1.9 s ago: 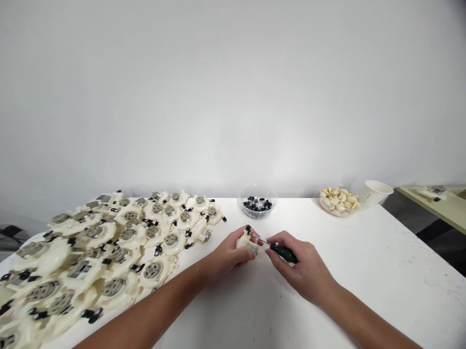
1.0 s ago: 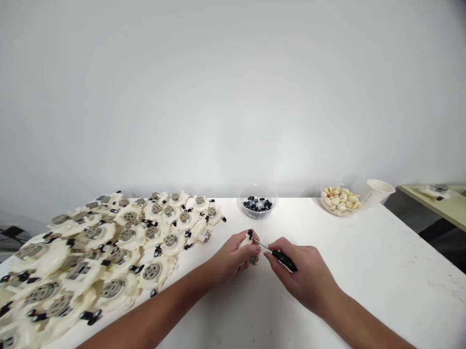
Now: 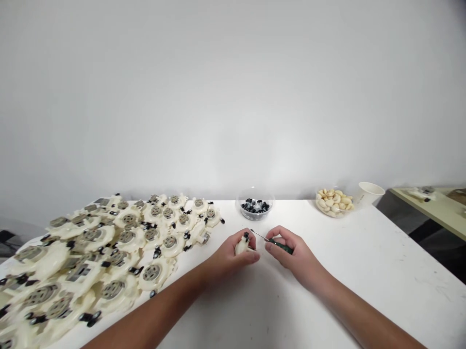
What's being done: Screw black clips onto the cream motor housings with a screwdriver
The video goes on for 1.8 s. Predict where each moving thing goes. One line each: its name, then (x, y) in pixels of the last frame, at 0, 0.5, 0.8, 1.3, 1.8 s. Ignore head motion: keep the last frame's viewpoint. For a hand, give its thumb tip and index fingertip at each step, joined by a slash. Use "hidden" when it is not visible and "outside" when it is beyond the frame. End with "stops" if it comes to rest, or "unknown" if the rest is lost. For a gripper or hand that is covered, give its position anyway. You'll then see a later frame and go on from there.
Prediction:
green-handled screwdriver: (274, 242) (276, 249) (276, 248) (278, 252) (282, 244)
cream motor housing with black clip: (243, 246) (252, 257) (254, 259) (254, 258) (258, 251)
left hand: (260, 257)/(254, 249) (261, 275)/(264, 247) (263, 278)/(267, 252) (265, 277)/(267, 250) (256, 255)/(263, 266)
right hand: (267, 242)/(268, 245) (263, 253)/(262, 249) (262, 256)/(266, 254) (265, 254)/(263, 252) (268, 241)/(265, 246)

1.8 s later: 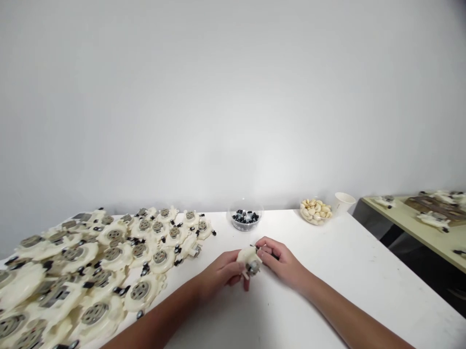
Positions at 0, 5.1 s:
left hand: (247, 264)/(254, 276) (252, 275)/(254, 253)

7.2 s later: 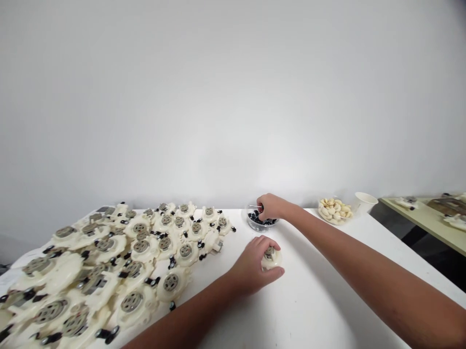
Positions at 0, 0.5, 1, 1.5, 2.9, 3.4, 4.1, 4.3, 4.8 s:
green-handled screwdriver: hidden (298, 228) (292, 247) (293, 245) (292, 246) (292, 247) (291, 248) (291, 250) (295, 242)
cream motor housing: (270, 258) (267, 249) (266, 242) stops
small black clip: hidden (285, 231) (282, 252) (275, 245) (276, 246) (275, 248) (274, 248) (273, 245) (268, 241)
left hand: (278, 271)/(279, 254) (277, 260)/(276, 240) (276, 253)/(285, 248) (272, 248)/(275, 245) (273, 251)/(281, 238) (274, 252)/(284, 243) (276, 254)/(277, 247) (272, 250)/(277, 244) (268, 245)/(271, 240)
right hand: (259, 217)/(261, 213) (283, 233)/(284, 230) (282, 255)/(282, 253) (277, 246)/(274, 251) (277, 250)/(277, 255) (276, 245)/(276, 257) (277, 244)/(277, 260) (278, 242)/(277, 259) (279, 238)/(278, 246)

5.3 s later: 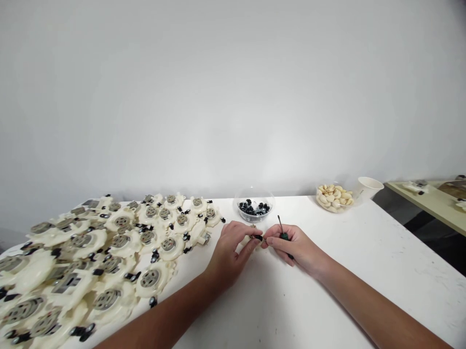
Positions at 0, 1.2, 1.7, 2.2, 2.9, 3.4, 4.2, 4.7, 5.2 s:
green-handled screwdriver: (285, 237) (281, 242) (280, 243) (280, 243) (280, 246) (280, 246) (280, 247) (281, 246) (283, 245)
right hand: (267, 238)/(264, 240) (267, 242)/(262, 237) (268, 244)/(262, 242) (268, 242)/(262, 244) (272, 246)/(270, 252) (272, 248)/(271, 254) (270, 245)/(269, 256) (269, 250)/(266, 244) (269, 243)/(267, 242)

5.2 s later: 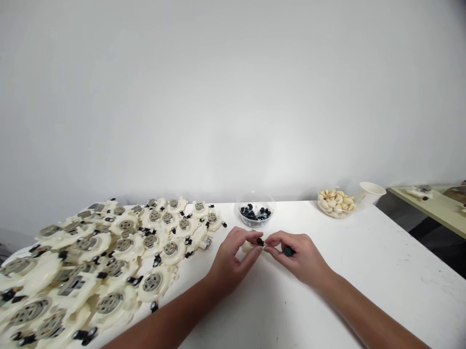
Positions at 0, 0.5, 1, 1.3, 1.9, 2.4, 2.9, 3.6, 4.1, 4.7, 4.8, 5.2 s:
left hand: (258, 249)/(263, 235) (260, 248)/(264, 247) (259, 248)/(264, 249) stops

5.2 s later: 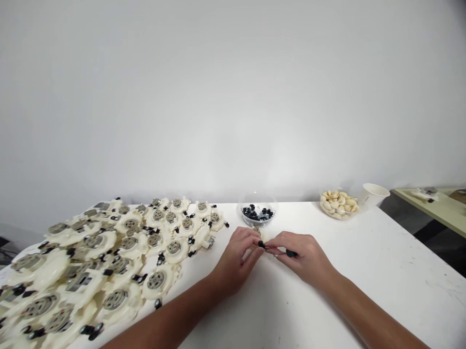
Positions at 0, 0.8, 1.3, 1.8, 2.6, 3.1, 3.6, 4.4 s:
green-handled screwdriver: (286, 252) (286, 253) (286, 253) (285, 249) (277, 242) (276, 239) (276, 239) (276, 235)
small black clip: (261, 244) (262, 246) (262, 246) (261, 244) (244, 230) (245, 231) (249, 234) (250, 233)
left hand: (263, 249)/(266, 252) (262, 249)/(266, 254) (262, 250)/(266, 253) (262, 247)/(263, 251) (245, 234)/(243, 244) (246, 234)/(243, 247) (249, 229)/(246, 245) (252, 230)/(250, 243)
right hand: (273, 250)/(266, 249) (272, 252)/(266, 251) (273, 251)/(266, 250) (274, 248)/(274, 250) (275, 246)/(271, 241) (276, 244)/(270, 238) (276, 243)/(271, 238) (278, 238)/(272, 231)

